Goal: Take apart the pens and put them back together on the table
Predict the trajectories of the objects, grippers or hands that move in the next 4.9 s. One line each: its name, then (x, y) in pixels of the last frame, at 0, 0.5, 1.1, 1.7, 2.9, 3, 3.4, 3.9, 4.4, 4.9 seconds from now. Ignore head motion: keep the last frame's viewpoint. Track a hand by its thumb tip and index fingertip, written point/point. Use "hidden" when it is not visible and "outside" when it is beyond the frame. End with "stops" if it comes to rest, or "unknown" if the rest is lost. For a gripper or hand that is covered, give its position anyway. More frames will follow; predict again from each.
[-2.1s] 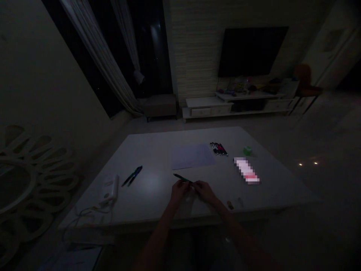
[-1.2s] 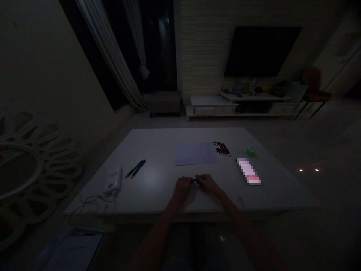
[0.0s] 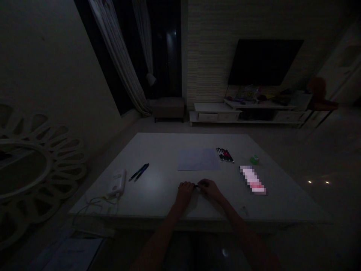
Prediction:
dark pen end section: (198, 186) (198, 186) (198, 187) (199, 185) (216, 180) (212, 178) (202, 176) stops
thin pen ink refill: hidden hidden hidden hidden (198, 183) (198, 183) (198, 183) (197, 183) (198, 184) (208, 182)
right hand: (198, 184)/(199, 188) (198, 184)/(199, 187) (198, 184)/(199, 187) (199, 183)/(199, 181) (217, 180)/(217, 178) (214, 178)/(214, 176) (204, 175)/(203, 174) (207, 181)/(208, 181) (203, 181)/(203, 182) (214, 184)/(214, 184)

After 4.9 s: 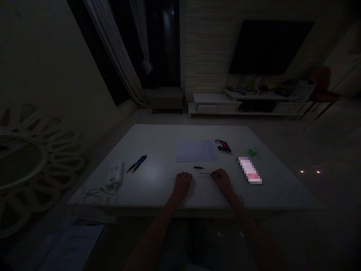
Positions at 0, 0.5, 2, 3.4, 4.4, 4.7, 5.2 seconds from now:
thin pen ink refill: (205, 173) (198, 173) (198, 173) (194, 178) (194, 174) stops
left hand: (189, 180)/(191, 179) (189, 181)/(196, 175) (174, 182)/(176, 175) (188, 182)/(192, 179) stops
right hand: (211, 175)/(211, 176) (207, 173)/(206, 172) (215, 182)/(213, 179) (197, 178)/(196, 177) (199, 171)/(198, 170) (203, 172)/(201, 172) (201, 174)/(200, 175)

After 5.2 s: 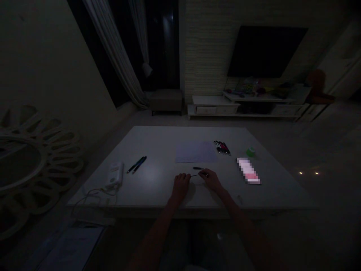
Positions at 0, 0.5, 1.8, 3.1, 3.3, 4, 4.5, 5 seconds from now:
dark pen end section: (198, 168) (198, 168) (199, 176) (196, 177) stops
right hand: (200, 174)/(199, 175) (196, 176)/(195, 172) (198, 177)/(197, 177) (197, 175)/(198, 182) stops

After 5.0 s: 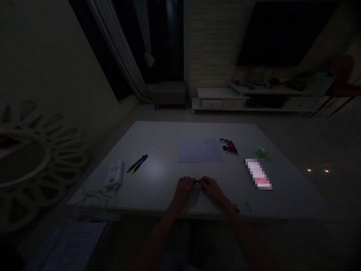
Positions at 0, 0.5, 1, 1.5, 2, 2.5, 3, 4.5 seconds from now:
dark pen (main barrel): (193, 181) (194, 181) (195, 184) (232, 164) (231, 166) (228, 163) (224, 162) (195, 150)
left hand: (193, 185)/(195, 181) (193, 184)/(195, 182) (193, 185)/(196, 181) (186, 170)/(185, 163) (186, 169)/(185, 162) (184, 168)/(180, 162) stops
right hand: (200, 180)/(201, 186) (199, 180)/(199, 186) (201, 188)/(198, 187) (234, 161)/(230, 171) (238, 157)/(231, 166) (236, 153)/(224, 156) (234, 153)/(222, 153) (187, 150)/(186, 151)

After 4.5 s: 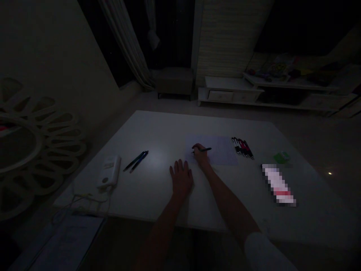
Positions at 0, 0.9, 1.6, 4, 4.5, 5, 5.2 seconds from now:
dark pen (main barrel): (204, 150) (203, 149) (220, 155) (262, 153) stops
green pen: (134, 161) (134, 161) (134, 161) (140, 159) (170, 177) (188, 177) (194, 178)
smartphone with lit screen: (278, 184) (278, 184) (278, 184) (278, 182) (299, 192) (332, 207) (332, 207)
left hand: (189, 170)/(186, 161) (190, 170)/(186, 161) (189, 169)/(185, 161) (142, 169)/(142, 167) (171, 191)/(170, 186) (193, 191)/(190, 182) (204, 190)/(200, 183)
right hand: (194, 148)/(192, 149) (195, 148)/(194, 149) (217, 159)/(217, 147) (273, 192)/(301, 191) unknown

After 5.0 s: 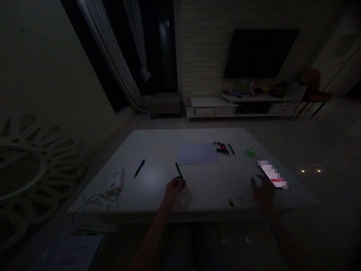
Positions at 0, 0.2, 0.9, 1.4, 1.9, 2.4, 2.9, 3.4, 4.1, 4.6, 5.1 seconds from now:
green pen: (179, 172) (184, 173) (190, 176) stops
left hand: (183, 180)/(182, 178) (191, 179)/(189, 177) (185, 180)/(188, 179) stops

